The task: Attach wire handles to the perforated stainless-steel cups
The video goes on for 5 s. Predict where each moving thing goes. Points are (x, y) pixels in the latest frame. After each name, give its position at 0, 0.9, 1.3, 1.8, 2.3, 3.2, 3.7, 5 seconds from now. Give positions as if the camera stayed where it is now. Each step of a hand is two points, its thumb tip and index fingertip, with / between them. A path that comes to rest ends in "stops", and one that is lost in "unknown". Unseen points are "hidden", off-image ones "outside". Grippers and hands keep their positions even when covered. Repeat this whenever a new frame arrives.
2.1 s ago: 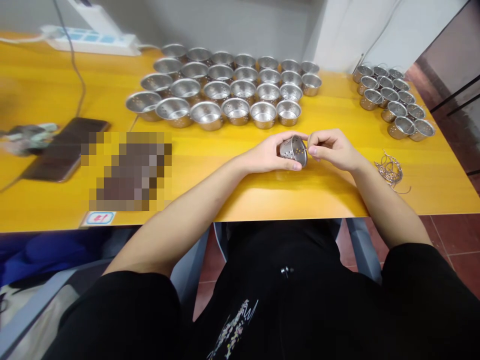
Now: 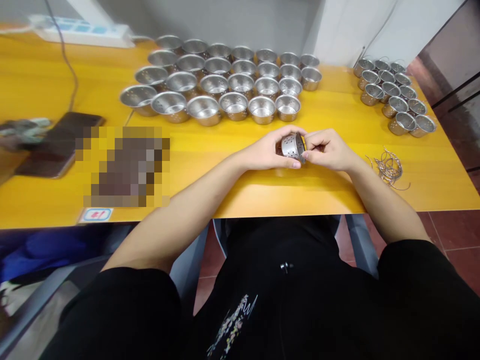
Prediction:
thin wire handle: (304, 151) (301, 151) (302, 151) (302, 151) (303, 150) (302, 148) (302, 150) (287, 140)
left hand: (300, 176)/(306, 140) (301, 174)/(305, 141) (302, 170)/(306, 141) (301, 170)/(305, 141) (302, 169)/(305, 141) (303, 168)/(305, 139) (302, 166)/(304, 140) (295, 169)/(300, 120)
right hand: (298, 158)/(319, 158) (297, 157)/(314, 159) (299, 157)/(314, 158) (300, 156)/(316, 157) (298, 156)/(314, 157) (299, 156)/(316, 157) (294, 156)/(305, 157) (290, 138)/(283, 139)

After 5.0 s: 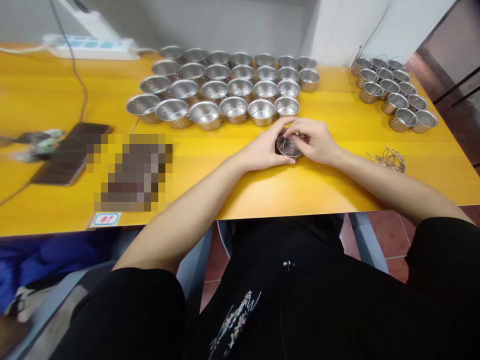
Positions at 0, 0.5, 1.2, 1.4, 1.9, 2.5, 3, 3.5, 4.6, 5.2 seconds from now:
right hand: (290, 139)/(283, 140) (291, 138)/(283, 139) (294, 139)/(290, 137) (292, 138)/(289, 135) (295, 146)/(297, 146) (293, 139)/(292, 136) (293, 141)/(287, 132) (293, 142)/(294, 137) (296, 135)/(297, 139) (293, 140)/(293, 138)

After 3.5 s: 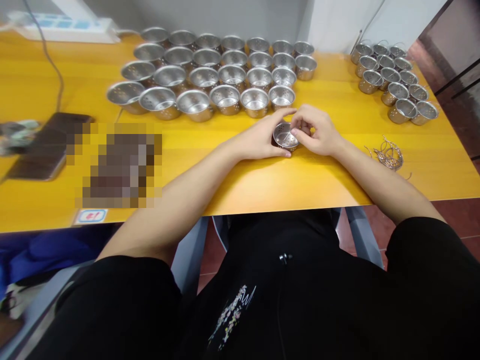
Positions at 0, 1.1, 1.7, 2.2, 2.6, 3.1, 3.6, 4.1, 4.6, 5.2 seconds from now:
left hand: (292, 164)/(299, 113) (292, 164)/(298, 112) (288, 161)/(297, 112) (292, 160)/(294, 124) (292, 161)/(292, 127) (288, 157)/(289, 127) stops
right hand: (289, 135)/(291, 129) (292, 127)/(293, 131) (288, 132)/(289, 130) (291, 130)/(292, 133) (289, 134)/(287, 130) (287, 135)/(281, 129) (290, 133)/(286, 132) (290, 133)/(296, 131) (289, 136)/(295, 142) (287, 134)/(297, 142)

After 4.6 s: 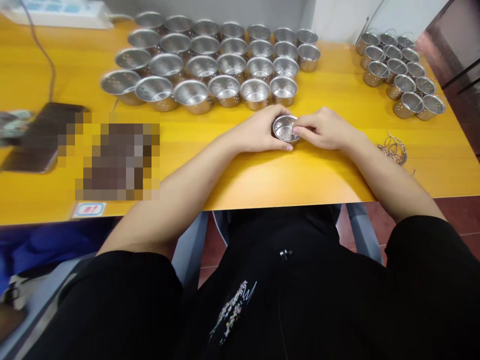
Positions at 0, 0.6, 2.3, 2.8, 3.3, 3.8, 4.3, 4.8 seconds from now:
left hand: (291, 152)/(290, 120) (290, 152)/(290, 120) (291, 150)/(288, 116) (293, 153)/(292, 119) (295, 139)/(293, 120) (289, 123)/(285, 119) (287, 127)/(282, 122) (284, 128)/(283, 125)
right hand: (290, 131)/(297, 136) (288, 128)/(299, 137) (294, 123)/(281, 117) (289, 131)/(285, 130) (282, 127)/(289, 118) (288, 120)/(293, 127) (287, 126)/(294, 125) (289, 127)/(292, 127)

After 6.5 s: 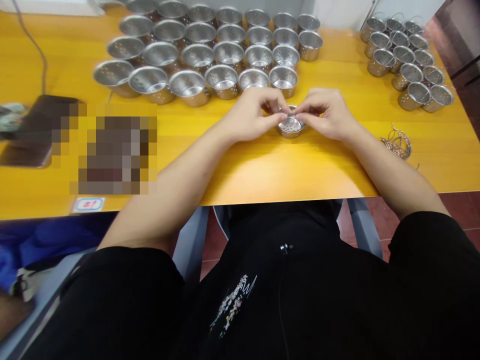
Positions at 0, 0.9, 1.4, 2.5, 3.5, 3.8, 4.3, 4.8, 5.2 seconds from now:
perforated steel cup: (291, 123) (291, 123) (292, 123) (290, 125) (290, 125) (295, 122) (301, 114) (352, 69) (390, 68)
thin wire handle: (292, 113) (291, 110) (293, 110) (293, 116) (294, 115) (295, 114) (302, 105) (361, 59) (375, 65)
left hand: (291, 122)/(285, 117) (295, 116)/(285, 114) (290, 116)/(286, 113) (291, 113)/(291, 116) (293, 113)/(290, 117) (293, 114)/(289, 117) (298, 113)/(296, 91) (290, 123)/(296, 104) (290, 127)/(296, 114)
right hand: (287, 120)/(293, 120) (287, 117)/(293, 116) (291, 117)/(294, 114) (292, 133)/(296, 128) (288, 135)/(298, 128) (290, 126)/(302, 121) (296, 106)/(307, 106) (366, 60)/(361, 54) (409, 73)/(407, 59)

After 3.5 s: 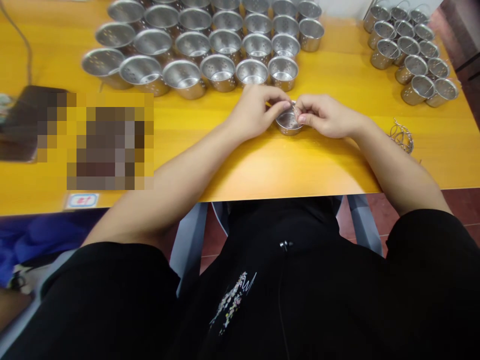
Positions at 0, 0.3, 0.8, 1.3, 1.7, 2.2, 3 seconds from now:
perforated steel cup: (289, 119) (295, 116) (301, 108) (355, 61) (394, 60) (385, 76) (390, 75)
thin wire handle: (294, 109) (296, 107) (302, 98) (364, 50) (379, 56) (394, 63) (398, 62)
left hand: (293, 106)/(290, 110) (293, 108)/(289, 111) (298, 106)/(296, 83) (290, 117)/(296, 98) (290, 121)/(296, 107) (295, 121)/(293, 111) (293, 123)/(294, 113)
right hand: (288, 129)/(298, 122) (290, 120)/(303, 115) (296, 100)/(308, 100) (369, 52)/(364, 44) (413, 65)/(412, 51) (399, 64)/(395, 59) (410, 62)/(405, 50)

